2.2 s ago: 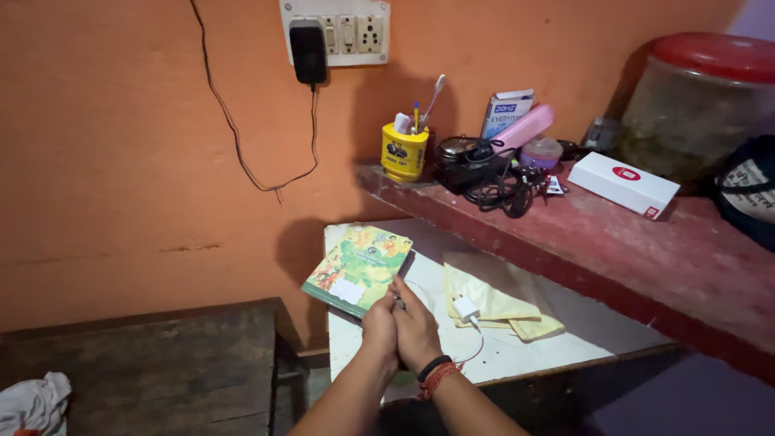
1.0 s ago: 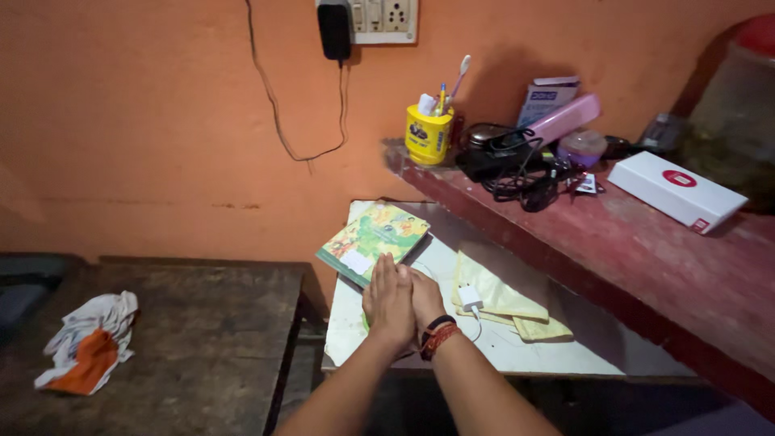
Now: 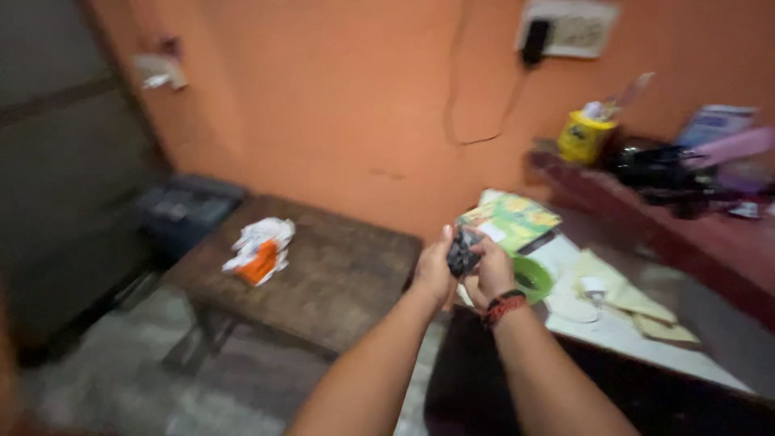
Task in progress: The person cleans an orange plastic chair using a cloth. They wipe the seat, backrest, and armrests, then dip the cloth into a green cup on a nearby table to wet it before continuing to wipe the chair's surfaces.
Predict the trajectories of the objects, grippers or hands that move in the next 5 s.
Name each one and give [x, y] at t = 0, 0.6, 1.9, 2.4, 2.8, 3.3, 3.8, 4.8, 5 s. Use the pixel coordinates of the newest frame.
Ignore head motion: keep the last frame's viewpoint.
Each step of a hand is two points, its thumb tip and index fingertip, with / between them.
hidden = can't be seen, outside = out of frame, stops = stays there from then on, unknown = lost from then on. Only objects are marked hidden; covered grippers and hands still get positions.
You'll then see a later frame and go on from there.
small dark grey cloth: [460, 254] [195, 320] outside outside outside outside outside outside outside
left hand: [445, 233]/[466, 239] [158, 316]/[190, 307] outside outside outside outside outside outside outside
right hand: [475, 245]/[464, 228] [186, 325]/[185, 304] outside outside outside outside outside outside outside

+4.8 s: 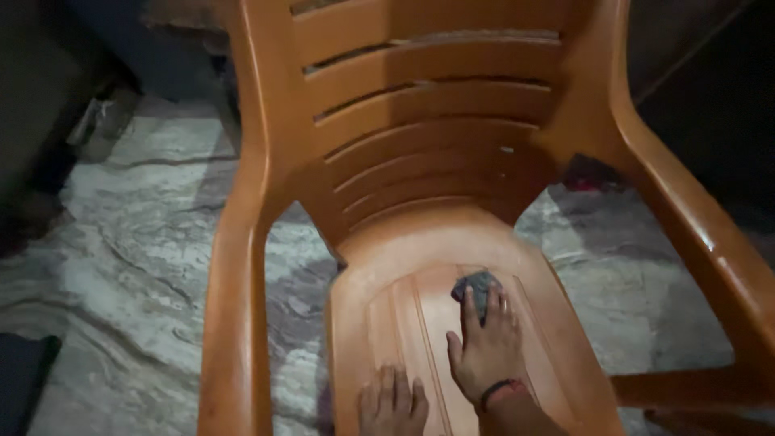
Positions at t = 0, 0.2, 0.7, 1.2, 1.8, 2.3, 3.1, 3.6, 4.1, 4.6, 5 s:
small dark grey cloth: [476, 292] [480, 291] [484, 283] [482, 297] [467, 287] [473, 278] [484, 260] [453, 343] [429, 216] [478, 199] [400, 300]
left hand: [432, 401]/[416, 366] [436, 369]/[421, 327] [430, 357]/[420, 308] [408, 336]/[411, 312] [400, 321]/[391, 287] [396, 331]/[381, 295] [395, 339]/[376, 299] [412, 336]/[385, 298] [402, 330]/[371, 288] [396, 321]/[367, 280] [391, 332]/[345, 290]
right hand: [453, 336]/[472, 289] [457, 334]/[476, 287] [456, 325]/[477, 279] [449, 329]/[468, 284] [464, 294]/[459, 289] [398, 320]/[388, 298] [484, 272]/[475, 254] [468, 340]/[450, 318] [423, 233]/[438, 205] [476, 240]/[478, 193] [414, 308]/[396, 300]

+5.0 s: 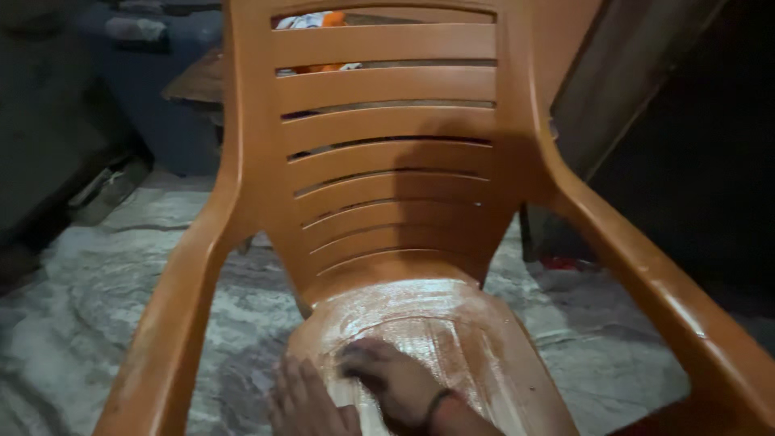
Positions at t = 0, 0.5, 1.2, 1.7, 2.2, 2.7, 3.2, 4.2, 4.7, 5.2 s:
small dark grey cloth: [350, 360] [315, 391] outside [317, 363] outside outside outside [488, 294] outside outside
left hand: [347, 402]/[300, 352] [297, 406]/[274, 388] outside/[287, 424] outside outside outside outside [491, 406]/[461, 348] [481, 429]/[450, 379] outside
right hand: [363, 369]/[346, 360] [327, 416]/[310, 391] outside [312, 392]/[305, 365] outside outside outside [496, 327]/[487, 291] outside outside

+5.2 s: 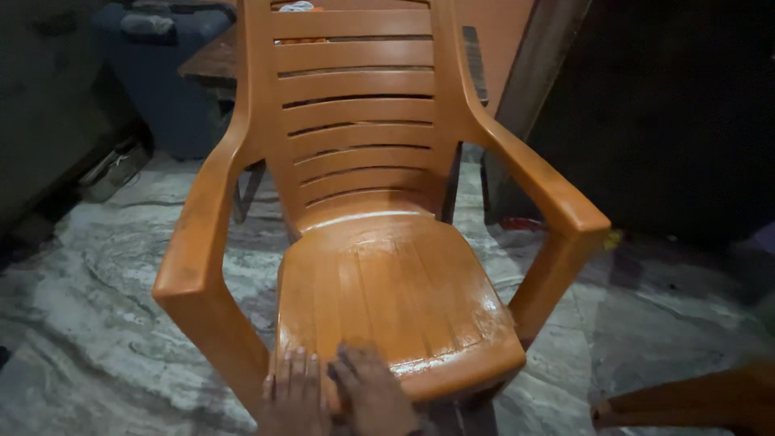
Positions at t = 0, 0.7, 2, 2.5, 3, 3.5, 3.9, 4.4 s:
small dark grey cloth: [340, 363] [347, 380] [264, 355] [468, 336] [458, 341] [571, 204] [564, 218] [515, 238]
left hand: [326, 392]/[311, 354] [340, 421]/[312, 359] outside/[254, 406] [310, 413]/[303, 416] [394, 404]/[376, 351] [539, 253]/[533, 229] [527, 262]/[543, 259] [513, 319]/[504, 330]
right hand: [351, 381]/[345, 360] [358, 407]/[348, 377] [265, 390]/[263, 347] [459, 358]/[462, 333] [453, 366]/[441, 337] [563, 228]/[558, 204] [561, 241]/[549, 216] [513, 254]/[510, 226]

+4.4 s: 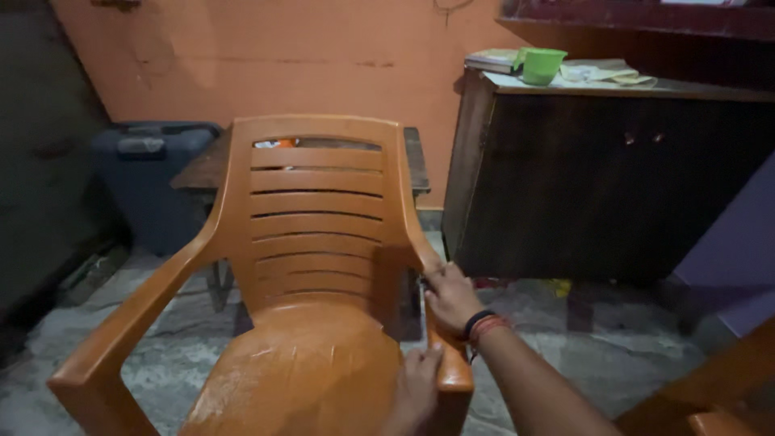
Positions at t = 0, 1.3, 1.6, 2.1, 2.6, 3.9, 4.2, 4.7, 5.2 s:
small dark grey cloth: [432, 279] hidden [410, 290] [433, 372] hidden hidden hidden [407, 280] [391, 253]
left hand: [436, 344]/[436, 356] [439, 304]/[420, 300] [432, 316]/[412, 301] [411, 358]/[405, 337] [387, 379]/[407, 355] [457, 384]/[436, 338] [470, 398]/[453, 352] [438, 285]/[420, 273] [437, 248]/[417, 223]
right hand: [431, 292]/[429, 269] [422, 345]/[413, 327] [408, 300]/[405, 286] [421, 377]/[414, 357] [401, 421]/[395, 403] [426, 355]/[428, 341] [443, 371]/[444, 353] [419, 273]/[437, 250] [406, 246]/[401, 231]

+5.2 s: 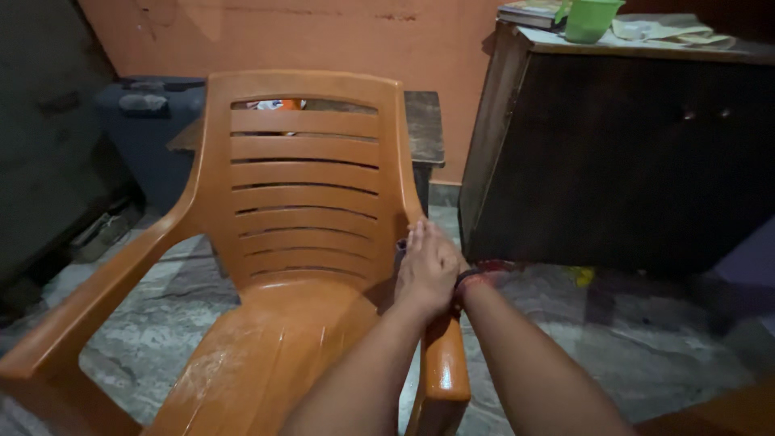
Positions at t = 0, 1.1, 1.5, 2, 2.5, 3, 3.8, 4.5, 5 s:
small dark grey cloth: [402, 251] [443, 263] [431, 224] [424, 133] [414, 152] [428, 235] [436, 213] [417, 192] [378, 209]
orange plastic armchair: [308, 276] [331, 292] [323, 290] stops
left hand: [450, 255]/[429, 223] [491, 363]/[443, 297] [487, 307]/[423, 251] [489, 256]/[421, 218] [482, 272]/[429, 242] [467, 278]/[414, 229] [443, 314]/[435, 296] [358, 261]/[337, 219] [317, 207]/[311, 161]
right hand: [419, 244]/[415, 226] [455, 276]/[460, 239] [440, 236]/[451, 189] [439, 151]/[421, 119] [416, 172]/[406, 161] [442, 240]/[424, 212] [411, 252]/[409, 245] [387, 212]/[380, 188] [393, 201]/[383, 172]

